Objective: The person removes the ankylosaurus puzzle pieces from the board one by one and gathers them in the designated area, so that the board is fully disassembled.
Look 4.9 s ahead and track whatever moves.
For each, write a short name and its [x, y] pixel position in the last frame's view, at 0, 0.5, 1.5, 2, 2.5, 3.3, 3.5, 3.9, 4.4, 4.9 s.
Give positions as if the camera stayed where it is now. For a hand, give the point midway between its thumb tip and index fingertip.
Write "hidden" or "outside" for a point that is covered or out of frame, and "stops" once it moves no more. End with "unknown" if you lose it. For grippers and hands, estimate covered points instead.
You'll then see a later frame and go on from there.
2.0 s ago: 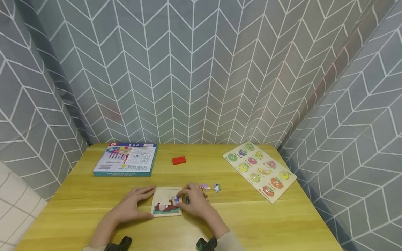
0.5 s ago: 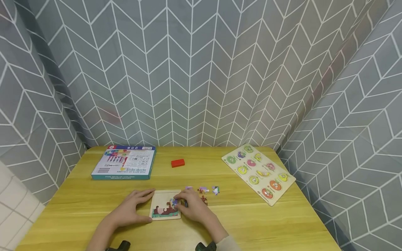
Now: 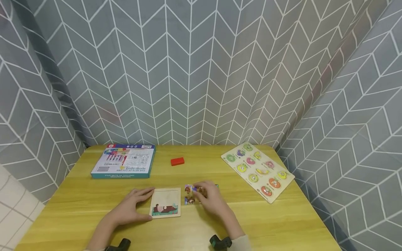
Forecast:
blue and brown puzzle piece: [195, 190] [216, 193] [216, 198] stops
right hand: [191, 191] [216, 196] [215, 199] [216, 192] [180, 192] [157, 206] [156, 209] [156, 208] [156, 208] [154, 211]

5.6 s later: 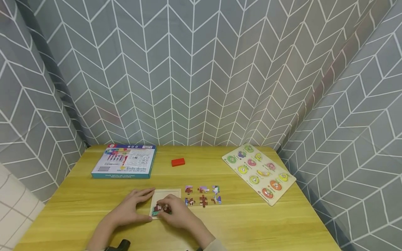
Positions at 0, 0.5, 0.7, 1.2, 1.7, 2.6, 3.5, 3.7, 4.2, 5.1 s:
teal, brown and pink corner puzzle piece: [156, 211] [164, 201] [175, 198] [189, 213] stops
right hand: [154, 210] [162, 200] [173, 199] [188, 215] [187, 219] [183, 200] [163, 210] stops

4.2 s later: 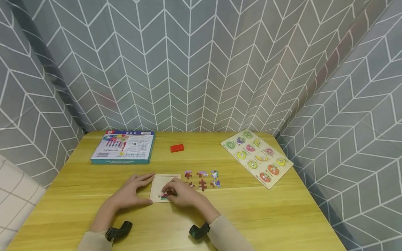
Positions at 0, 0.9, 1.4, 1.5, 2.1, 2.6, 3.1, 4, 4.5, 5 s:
brown and teal edge puzzle piece: [165, 195] [164, 196] [169, 190] [176, 187] [206, 194] [203, 199] stops
right hand: [163, 196] [162, 197] [166, 192] [174, 189] [205, 194] [202, 200] [202, 200] [178, 185] [169, 195] [169, 195]

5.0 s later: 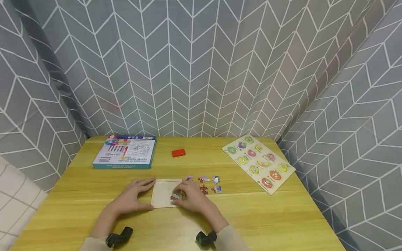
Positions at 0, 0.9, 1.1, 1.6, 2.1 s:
teal and brown corner puzzle piece: [175, 199] [176, 195] [189, 192] [218, 197] [219, 203]
right hand: [170, 200] [173, 196] [186, 192] [216, 199] [216, 205]

